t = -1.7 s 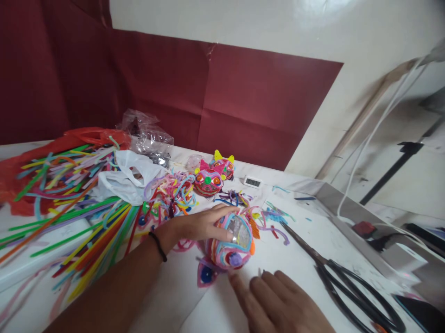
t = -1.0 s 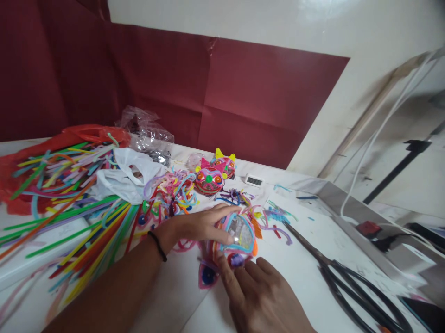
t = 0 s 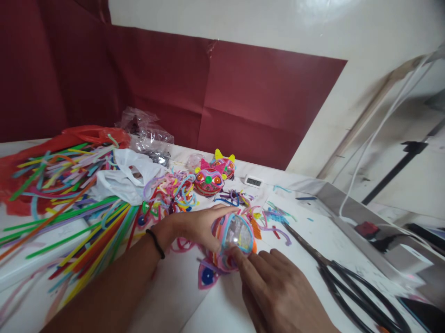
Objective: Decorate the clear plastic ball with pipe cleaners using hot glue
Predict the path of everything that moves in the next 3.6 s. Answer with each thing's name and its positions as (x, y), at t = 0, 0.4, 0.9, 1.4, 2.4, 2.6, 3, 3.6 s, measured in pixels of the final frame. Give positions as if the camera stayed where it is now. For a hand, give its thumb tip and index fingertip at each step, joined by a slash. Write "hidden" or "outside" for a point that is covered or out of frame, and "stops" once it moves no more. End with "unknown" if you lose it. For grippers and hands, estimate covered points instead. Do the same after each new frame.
right hand: (248, 273)/(230, 254) (246, 275)/(227, 256) (243, 271)/(228, 256) (246, 271)/(231, 260) (244, 271)/(229, 257) (242, 274)/(228, 261) (241, 270)/(228, 258) (239, 262)/(226, 254)

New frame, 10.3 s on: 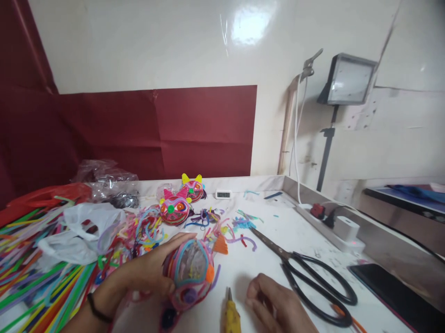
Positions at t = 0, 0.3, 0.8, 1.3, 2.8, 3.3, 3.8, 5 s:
left hand: (167, 292)/(190, 235) (167, 293)/(192, 236) (169, 295)/(193, 235) (169, 297)/(194, 237) (173, 295)/(196, 236) (172, 298)/(199, 238) (183, 311)/(199, 234) (182, 314)/(197, 232)
right hand: (251, 295)/(255, 309) (252, 295)/(256, 309) (250, 283)/(260, 303) (252, 285)/(260, 305) (256, 276)/(266, 306) (260, 277)/(257, 277) (198, 292)/(192, 250) (207, 293)/(193, 249)

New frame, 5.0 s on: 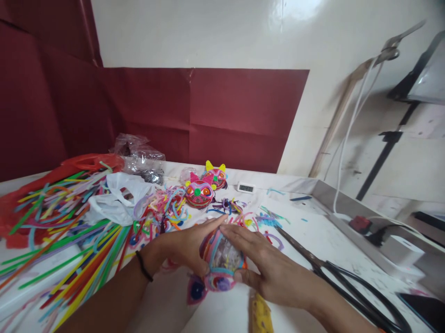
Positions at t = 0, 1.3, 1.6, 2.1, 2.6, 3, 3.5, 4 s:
clear plastic ball decorated with pipe cleaners: (222, 259) (220, 260) (219, 257) (223, 250) (227, 256) (230, 256) (226, 257) (227, 259)
left hand: (214, 287)/(225, 217) (218, 253)/(231, 226) (219, 242)/(227, 223) (230, 253)/(229, 221) (234, 253)/(239, 227) (230, 261)/(242, 235) (221, 267)/(244, 247) (220, 267)/(240, 245)
right hand: (237, 275)/(222, 231) (235, 276)/(222, 231) (233, 277)/(223, 227) (231, 272)/(225, 231) (248, 285)/(236, 228) (256, 275)/(249, 233) (256, 268)/(252, 236) (255, 266)/(252, 235)

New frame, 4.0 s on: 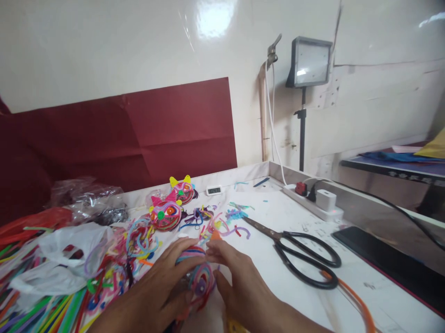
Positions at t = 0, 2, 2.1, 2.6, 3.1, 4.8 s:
clear plastic ball decorated with pipe cleaners: (193, 279) (172, 287) (172, 287) (172, 286) (171, 285) (171, 289)
yellow hot glue gun: (235, 327) hidden (236, 279) (223, 266) (219, 264) hidden
left hand: (188, 291)/(203, 258) (164, 273)/(180, 264) (164, 272)/(180, 265) (164, 270)/(180, 266) (164, 270)/(181, 265) (165, 273)/(181, 267)

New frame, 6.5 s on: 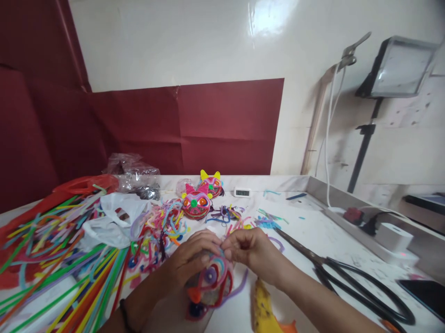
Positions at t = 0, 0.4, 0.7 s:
left hand: (210, 258)/(222, 257) (211, 257)/(221, 254) (211, 256)/(219, 248)

